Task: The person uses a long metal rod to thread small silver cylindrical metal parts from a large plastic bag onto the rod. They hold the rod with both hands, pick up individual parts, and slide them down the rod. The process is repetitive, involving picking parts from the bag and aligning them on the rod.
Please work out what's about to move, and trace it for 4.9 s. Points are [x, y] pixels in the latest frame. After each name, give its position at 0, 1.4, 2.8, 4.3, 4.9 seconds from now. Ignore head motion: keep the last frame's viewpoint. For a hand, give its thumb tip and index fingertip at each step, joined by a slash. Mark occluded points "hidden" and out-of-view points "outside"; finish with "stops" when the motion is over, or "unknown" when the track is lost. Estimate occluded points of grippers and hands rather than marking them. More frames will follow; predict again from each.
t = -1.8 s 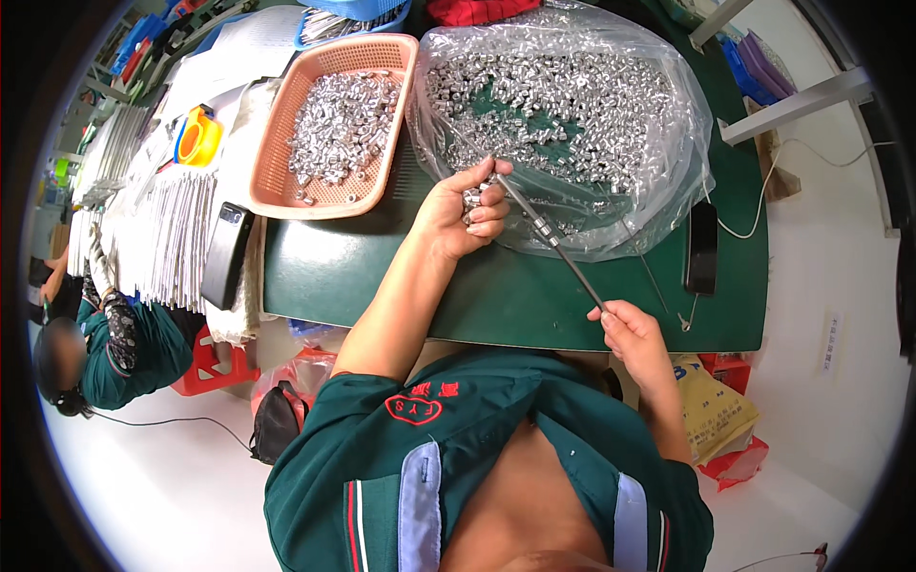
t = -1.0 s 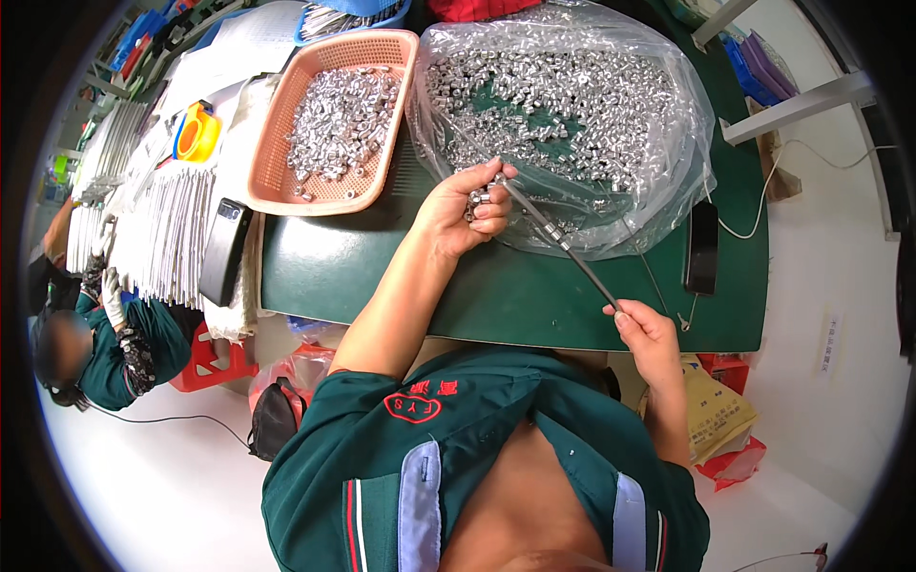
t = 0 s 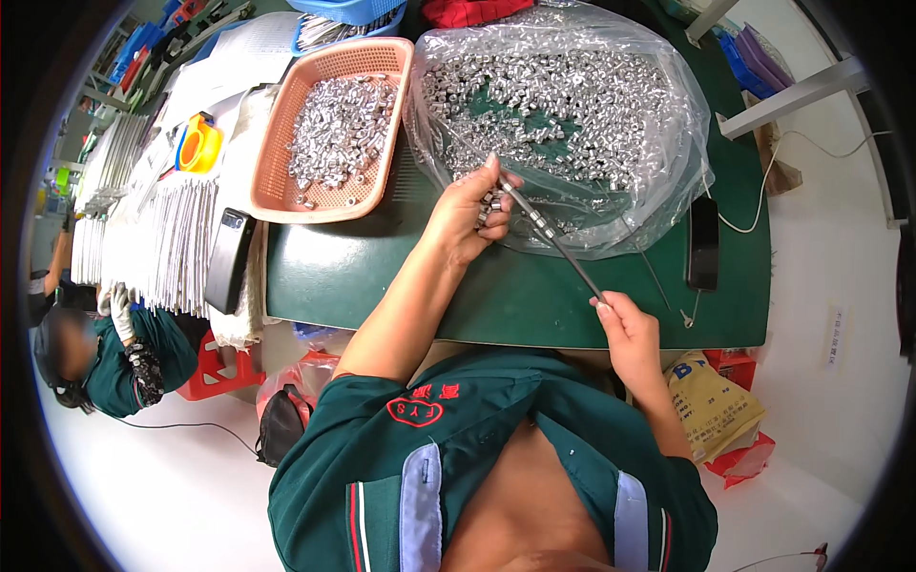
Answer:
left hand: [489, 157]/[514, 182] [476, 157]/[491, 158] [478, 156]/[490, 161] [500, 166]/[534, 190] [487, 163]/[501, 172]
right hand: [604, 306]/[600, 298] [591, 308]/[584, 301] [591, 306]/[580, 305] [604, 306]/[597, 302] [606, 312]/[598, 311]

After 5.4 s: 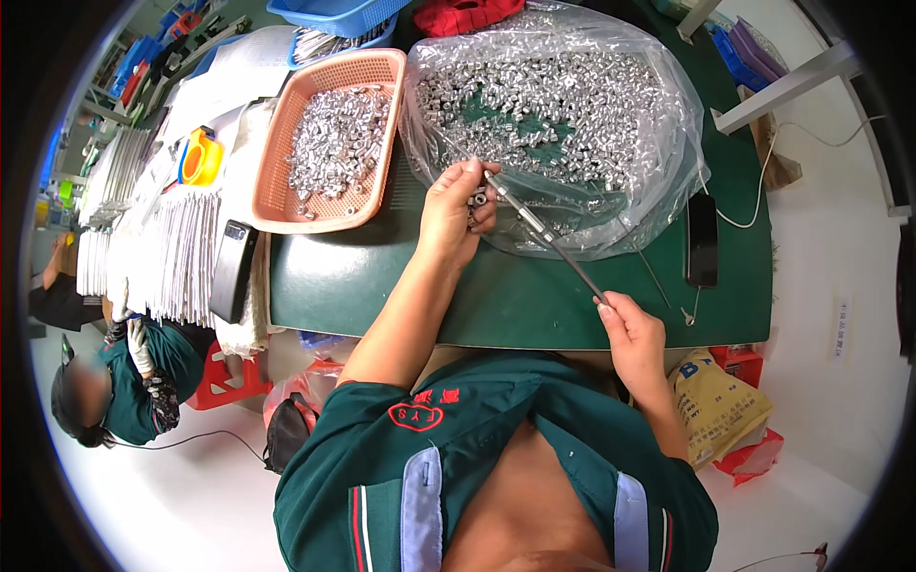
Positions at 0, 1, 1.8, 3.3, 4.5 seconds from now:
left hand: [478, 164]/[492, 167] [465, 163]/[489, 169] [489, 170]/[506, 197] [482, 175]/[503, 188] [490, 182]/[517, 175]

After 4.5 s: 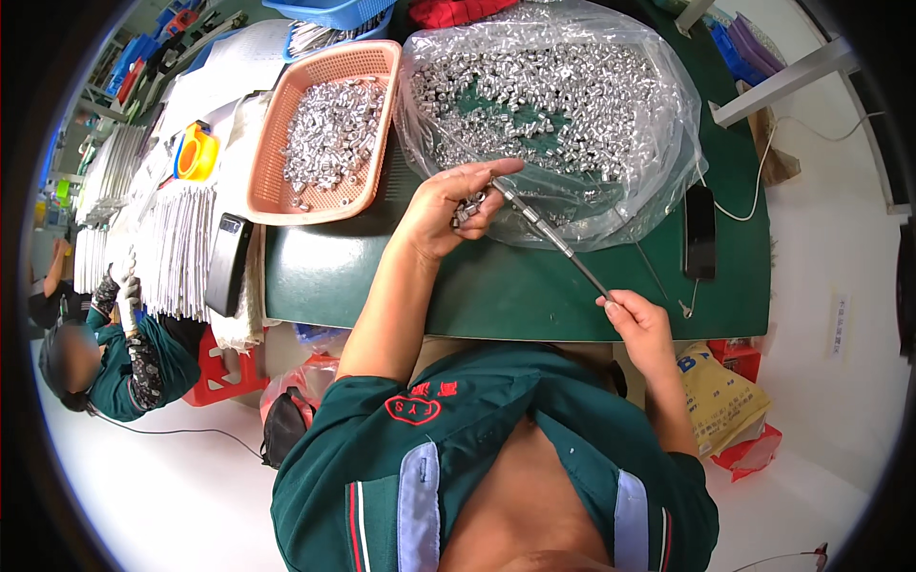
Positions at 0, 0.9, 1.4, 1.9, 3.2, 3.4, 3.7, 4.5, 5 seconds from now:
long metal rod: [551, 237] [542, 240] [542, 210] [555, 218] [539, 233] [545, 236] [538, 231] [551, 222] [539, 226]
handful of small silver metal parts: [467, 209] [464, 207] [488, 204] [465, 178] [470, 197] stops
left hand: [485, 173]/[512, 166] [482, 164]/[501, 179] [486, 151]/[522, 177] [456, 147]/[483, 146] [467, 152]/[501, 164] [477, 159]/[503, 168] [471, 154]/[503, 166] [470, 161]/[492, 159] [473, 160]/[486, 153]
right hand: [609, 306]/[603, 303] [598, 306]/[586, 313] [582, 289]/[572, 287] [595, 301]/[584, 298] [593, 304]/[587, 298] [596, 301]/[593, 295] [588, 307]/[577, 309] stops

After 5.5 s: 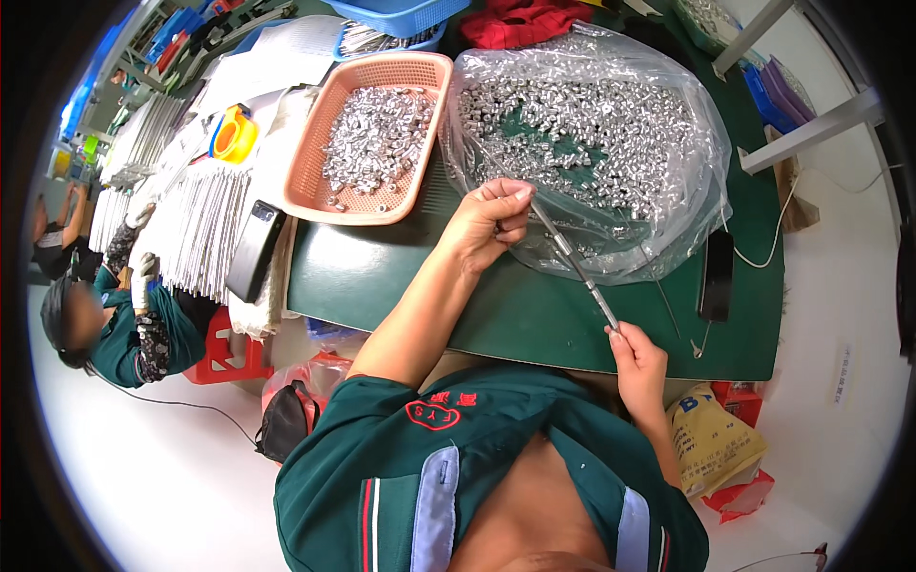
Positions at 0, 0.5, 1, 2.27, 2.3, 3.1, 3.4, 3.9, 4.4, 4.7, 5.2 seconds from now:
long metal rod: [574, 262] [560, 277] [568, 259] [565, 266] [566, 266] [572, 263] [571, 264] [556, 270] [558, 267] stops
handful of small silver metal parts: [499, 226] [489, 226] [524, 224] [499, 222] [501, 222] [504, 213] [505, 213] [505, 217] [511, 221] [503, 216] [503, 220]
left hand: [523, 193]/[528, 191] [514, 199]/[516, 196] [530, 184]/[544, 210] [513, 190]/[532, 201] [515, 190]/[534, 203] [509, 180]/[534, 187] [507, 180]/[539, 188] [509, 177]/[530, 178] [523, 184]/[532, 175] [504, 176]/[525, 181] [515, 181]/[523, 178]
right hand: [617, 336]/[613, 329] [600, 351]/[587, 361] [598, 326]/[589, 326] [609, 338]/[603, 336] [610, 337]/[603, 335] [612, 343]/[603, 342] [611, 342]/[604, 342] [598, 344]/[590, 346] [592, 342]/[581, 344] [588, 342]/[579, 343] [600, 340]/[596, 336]

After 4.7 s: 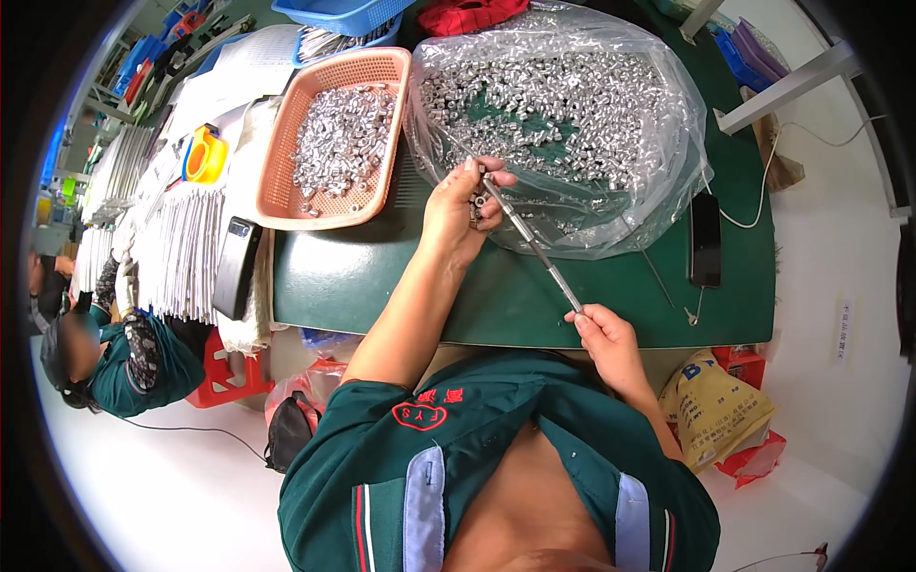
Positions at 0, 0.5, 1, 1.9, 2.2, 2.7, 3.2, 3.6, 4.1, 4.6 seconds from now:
long metal rod: [534, 243] [541, 242] [540, 248] [533, 237] [536, 238] [541, 228] [547, 243] [552, 249] [568, 216] [550, 244]
handful of small silver metal parts: [477, 202] [477, 205] [477, 209] [479, 208] [473, 204] [490, 211] [465, 204] [477, 213] [462, 166] [475, 188]
left hand: [472, 161]/[495, 164] [484, 165]/[493, 161] [488, 166]/[502, 166] [472, 160]/[500, 162] [473, 171]/[493, 173] [480, 159]/[517, 183] [476, 173]/[484, 155] [502, 185]/[508, 168] [437, 138]/[467, 133] [467, 163]/[488, 161]
right hand: [578, 320]/[569, 322] [590, 317]/[586, 313] [588, 325]/[575, 337] [577, 316]/[568, 317] [586, 313]/[580, 310] [582, 306]/[572, 310] [595, 320]/[587, 322] [596, 313]/[591, 311] [601, 306]/[588, 306] [593, 321]/[583, 322]

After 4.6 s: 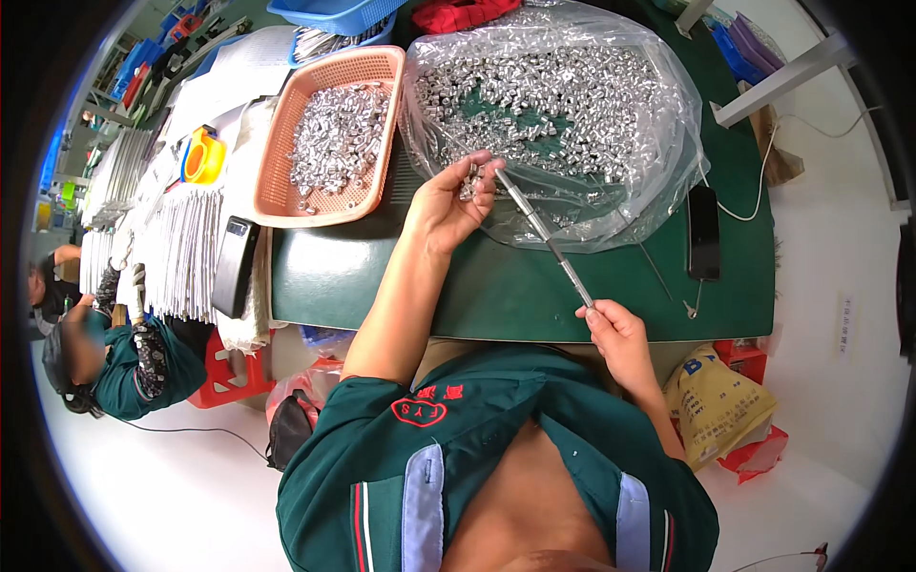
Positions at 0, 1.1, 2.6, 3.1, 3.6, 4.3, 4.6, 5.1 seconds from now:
long metal rod: [547, 237] [543, 235] [546, 224] [550, 240] [537, 253] [538, 247] stops
handful of small silver metal parts: [471, 183] [480, 201] [489, 203] [473, 191] [465, 186] [472, 193] [481, 188] [498, 200]
left hand: [462, 158]/[484, 156] [477, 165]/[497, 163] [480, 159]/[514, 178] [469, 164]/[489, 159] [463, 159]/[478, 146] [477, 164]/[495, 156] [458, 155]/[505, 156] [488, 169]/[523, 169]

